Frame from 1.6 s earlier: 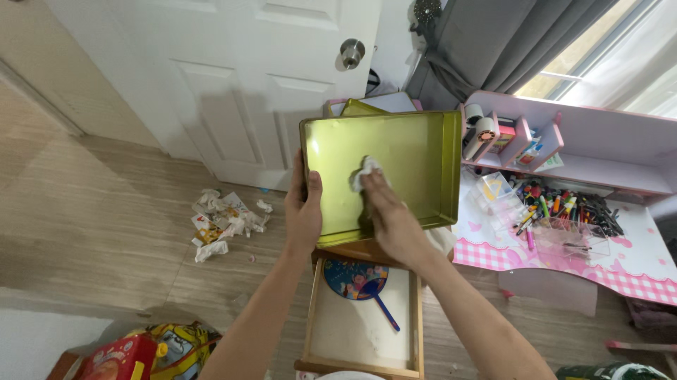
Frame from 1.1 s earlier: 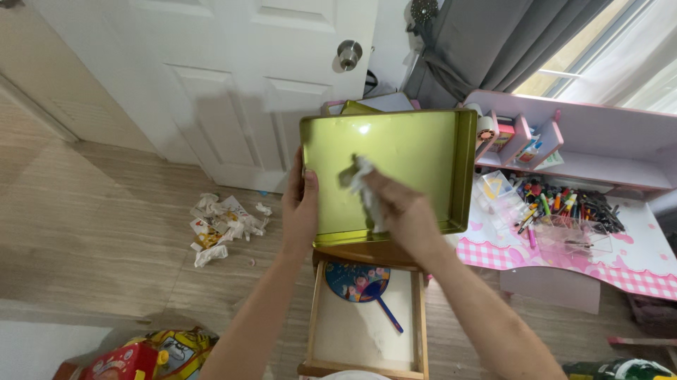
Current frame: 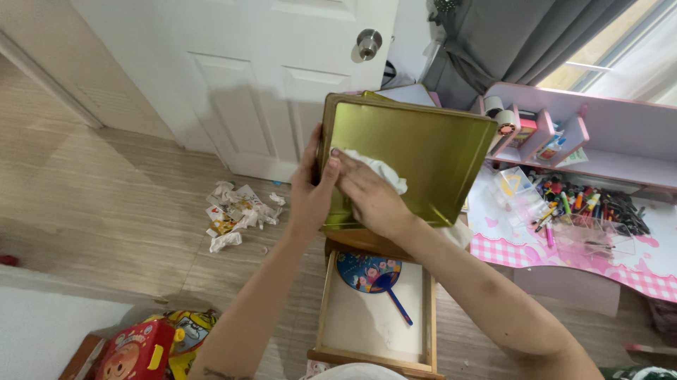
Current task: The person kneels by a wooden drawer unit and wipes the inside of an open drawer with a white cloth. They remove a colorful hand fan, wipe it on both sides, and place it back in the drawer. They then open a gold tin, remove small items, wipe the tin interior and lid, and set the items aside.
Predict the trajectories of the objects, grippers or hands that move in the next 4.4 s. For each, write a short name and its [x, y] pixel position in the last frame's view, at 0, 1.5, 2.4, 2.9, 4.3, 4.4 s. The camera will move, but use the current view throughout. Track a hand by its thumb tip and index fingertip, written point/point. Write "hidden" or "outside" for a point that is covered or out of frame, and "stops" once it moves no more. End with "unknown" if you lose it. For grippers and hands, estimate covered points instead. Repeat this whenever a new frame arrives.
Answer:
deep gold tin box: [407, 161] [301, 127] [301, 127] [265, 122] [246, 108] [248, 113]
white wiping cloth: [379, 173] [337, 164] [324, 161] [282, 223] [272, 189] [266, 192]
left hand: [334, 159]/[319, 127] [268, 147]/[222, 98] [269, 177]/[200, 128] [229, 167]/[197, 150] [214, 161]/[177, 144] [214, 162]/[179, 147]
right hand: [355, 193]/[333, 171] [353, 183]/[339, 163] [339, 166]/[323, 154] [272, 196]/[252, 187] [234, 199]/[212, 180] [233, 209]/[208, 185]

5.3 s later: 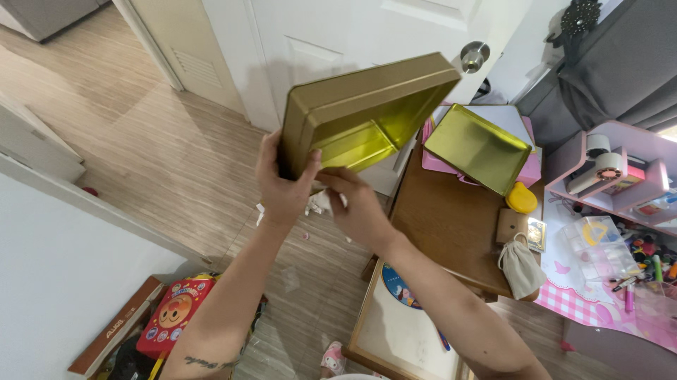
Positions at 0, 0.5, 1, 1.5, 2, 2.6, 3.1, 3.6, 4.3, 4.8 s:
deep gold tin box: [365, 114] [363, 127] [344, 138] [348, 112] [358, 99] [370, 119] [380, 112] [391, 110] [403, 102] [400, 102]
white wiping cloth: [320, 201] [325, 180] [376, 174] [374, 178] [361, 173] [348, 255] [369, 215] [390, 176] stops
left hand: [316, 152]/[292, 131] [310, 155]/[290, 133] [288, 147]/[276, 133] [234, 153]/[266, 138] [361, 193]/[352, 167] [359, 189]/[350, 176] [352, 183]/[346, 166] [341, 179]/[332, 154] [357, 174]/[348, 156] [348, 169]/[344, 155]
right hand: [329, 193]/[315, 179] [347, 207]/[325, 181] [386, 198]/[375, 180] [389, 198]/[383, 188] [362, 198]/[361, 191] [351, 225]/[345, 212] [363, 230]/[347, 205] [411, 207]/[392, 176] [357, 224]/[343, 199] [411, 206]/[396, 183]

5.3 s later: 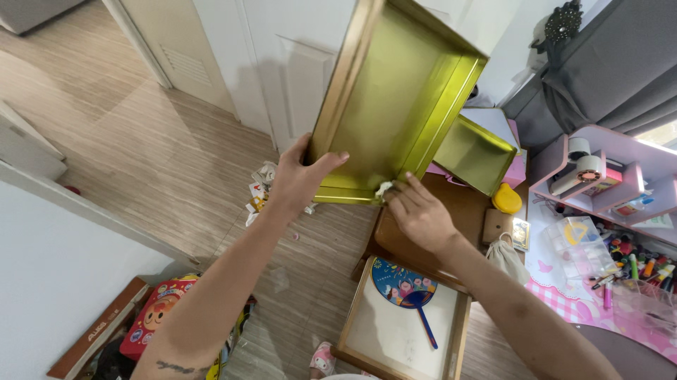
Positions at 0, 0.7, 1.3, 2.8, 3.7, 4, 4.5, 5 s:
deep gold tin box: [391, 100] [388, 128] [418, 149] [390, 137] [379, 141] [379, 154] [371, 161] [394, 195]
white wiping cloth: [384, 191] [355, 248] [350, 250] [350, 190] [414, 200] [407, 221] [426, 244] [464, 283]
left hand: [342, 155]/[335, 145] [310, 175]/[332, 167] [368, 204]/[358, 183] [327, 178]/[327, 169] [316, 165]/[317, 157] [316, 168]/[318, 167] [315, 173]/[313, 174] [356, 203]/[353, 208]
right hand: [395, 205]/[389, 192] [358, 219]/[364, 219] [354, 230]/[355, 209] [370, 216]/[355, 195] [430, 222]/[420, 202] [426, 240]/[410, 219] [426, 232]/[429, 216] [473, 278]/[473, 277]

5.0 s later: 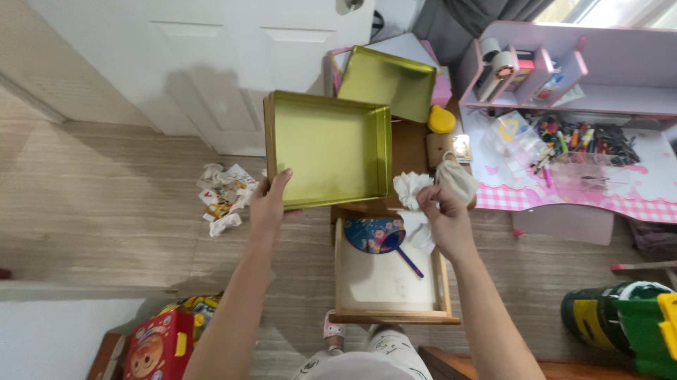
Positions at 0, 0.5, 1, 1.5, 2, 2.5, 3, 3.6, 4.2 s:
deep gold tin box: [329, 150] [366, 158] [370, 163] [378, 163] stops
white wiping cloth: [415, 208] [490, 197] [502, 182] [506, 178] [526, 191] [523, 200] [521, 194] [457, 215] [399, 205]
beige drawstring pouch: [457, 182] [457, 182] [457, 182] [457, 182] [476, 182] [463, 190] [484, 183] [411, 145] [374, 170]
left hand: [287, 172]/[290, 177] [342, 165]/[335, 178] [335, 161]/[338, 180] [365, 164]/[338, 163] [475, 184]/[475, 163] [453, 204]/[477, 174] [475, 192]/[483, 171] [401, 125]/[400, 124] [358, 149]/[364, 156]
right hand: [421, 200]/[421, 199] [496, 184]/[491, 179] [511, 168]/[505, 163] [514, 163]/[509, 158] [534, 180]/[530, 174] [530, 187]/[525, 183] [531, 184]/[527, 178] [456, 181]/[442, 180] [390, 177]/[381, 184]

